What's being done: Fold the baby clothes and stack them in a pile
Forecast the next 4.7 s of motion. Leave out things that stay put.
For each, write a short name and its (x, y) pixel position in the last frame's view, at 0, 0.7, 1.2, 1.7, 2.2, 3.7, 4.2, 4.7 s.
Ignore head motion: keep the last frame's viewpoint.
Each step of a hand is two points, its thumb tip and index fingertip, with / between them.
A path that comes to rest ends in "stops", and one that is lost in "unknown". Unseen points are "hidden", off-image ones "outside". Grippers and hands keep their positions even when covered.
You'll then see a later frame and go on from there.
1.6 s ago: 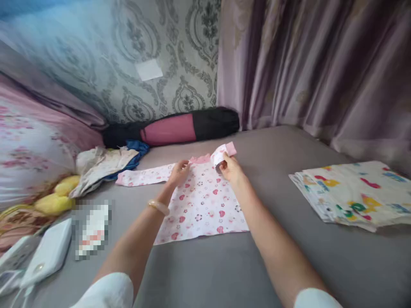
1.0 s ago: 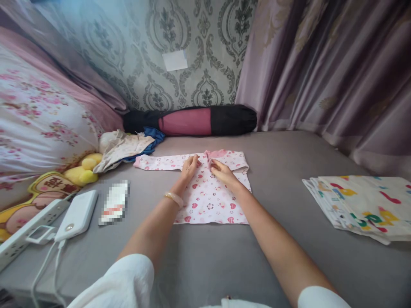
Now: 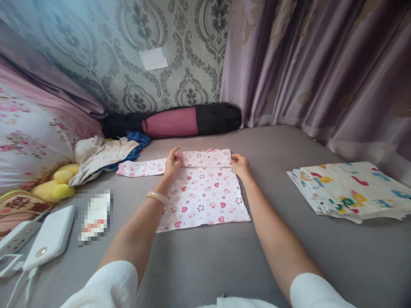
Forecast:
left hand: (181, 159)/(179, 148) (182, 160)/(183, 154) (185, 161)/(185, 158) (185, 161)/(185, 158) (181, 159)/(185, 158) (194, 162)/(191, 156) (195, 162)/(188, 156) (193, 172)/(191, 163)
right hand: (232, 160)/(230, 156) (226, 161)/(223, 159) (194, 162)/(202, 154) (216, 158)/(224, 151) (217, 158)/(226, 151) (205, 159)/(212, 150) (214, 158)/(223, 151) (209, 164)/(213, 156)

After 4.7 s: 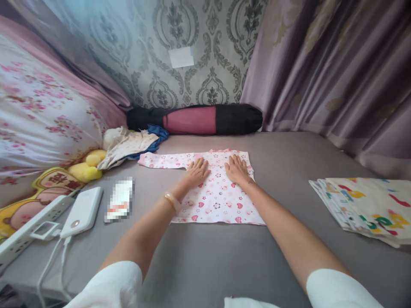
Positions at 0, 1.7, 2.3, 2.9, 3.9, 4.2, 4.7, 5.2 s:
left hand: (209, 170)/(207, 161) (144, 139)/(141, 136) (165, 127)/(161, 127) (204, 147)/(202, 150) (214, 161)/(214, 155) (209, 162)/(209, 157) (209, 160)/(201, 157) (206, 160)/(197, 155)
right hand: (226, 164)/(230, 157) (190, 161)/(192, 155) (187, 160)/(191, 155) (226, 156)/(221, 153) (232, 157)/(233, 154) (238, 158)/(240, 154) (240, 161)/(242, 155) (241, 161)/(245, 156)

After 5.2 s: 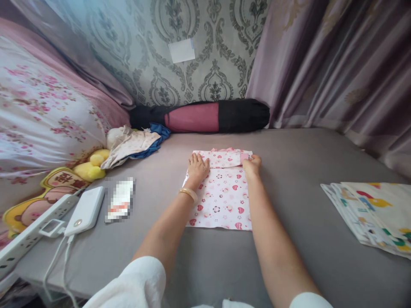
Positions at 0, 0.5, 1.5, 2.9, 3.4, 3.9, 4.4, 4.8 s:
left hand: (208, 160)/(199, 154) (215, 160)/(213, 152) (206, 156)/(199, 152) (217, 159)/(207, 152) (212, 157)/(200, 153) (208, 160)/(201, 153) (211, 194)/(208, 179) (196, 211)/(193, 193)
right hand: (244, 161)/(249, 155) (231, 157)/(229, 149) (234, 161)/(242, 154) (229, 161)/(233, 153) (233, 161)/(240, 154) (237, 161)/(244, 155) (223, 191)/(226, 177) (240, 216)/(239, 197)

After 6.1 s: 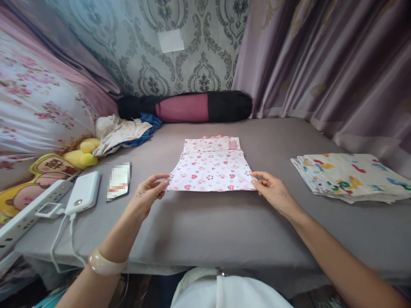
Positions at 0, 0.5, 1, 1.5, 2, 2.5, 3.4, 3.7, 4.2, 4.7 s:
pink patterned baby shirt: (211, 165) (212, 171) (211, 161) (212, 155) stops
left hand: (172, 181)/(170, 177) (168, 181)/(165, 182) (168, 150)/(177, 151) (178, 140)/(184, 142) (181, 139)/(185, 141) (191, 143)/(185, 139) (210, 153)/(209, 147) (209, 152)/(207, 145) (208, 153)/(203, 147) (202, 151)/(195, 146)
right hand: (251, 181)/(250, 177) (257, 184)/(256, 186) (251, 156)/(244, 151) (239, 145)/(237, 141) (238, 141)/(235, 141) (228, 150)/(229, 143) (212, 154)/(211, 147) (214, 153)/(214, 145) (219, 152)/(220, 144) (225, 150)/(228, 143)

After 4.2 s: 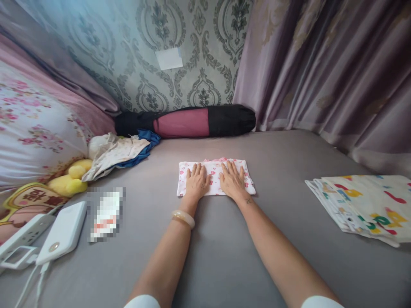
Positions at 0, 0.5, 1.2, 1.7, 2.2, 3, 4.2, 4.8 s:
left hand: (209, 175)/(204, 166) (202, 172)/(195, 165) (191, 172)/(184, 166) (203, 170)/(198, 162) (209, 174)/(206, 166) (167, 165)/(168, 163) (158, 169)/(158, 166) (156, 169)/(157, 166)
right hand: (222, 173)/(222, 164) (228, 171)/(231, 162) (237, 169)/(243, 163) (219, 169)/(220, 160) (214, 172)/(215, 163) (203, 174)/(207, 164) (185, 173)/(189, 164) (178, 173)/(179, 165)

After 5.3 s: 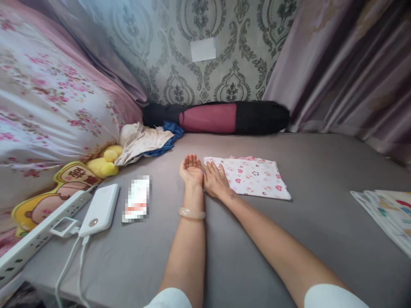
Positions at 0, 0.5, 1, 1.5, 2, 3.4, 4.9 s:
left hand: (186, 160)/(188, 157) (223, 171)/(225, 165) (225, 170)/(229, 166) (228, 171)/(230, 167) (230, 172)/(231, 169) (230, 172)/(231, 169) (221, 164)/(222, 160)
right hand: (204, 174)/(204, 165) (225, 173)/(225, 162) (231, 170)/(232, 161) (235, 171)/(236, 162) (241, 172)/(244, 162) (260, 171)/(263, 163) (268, 166)/(264, 161)

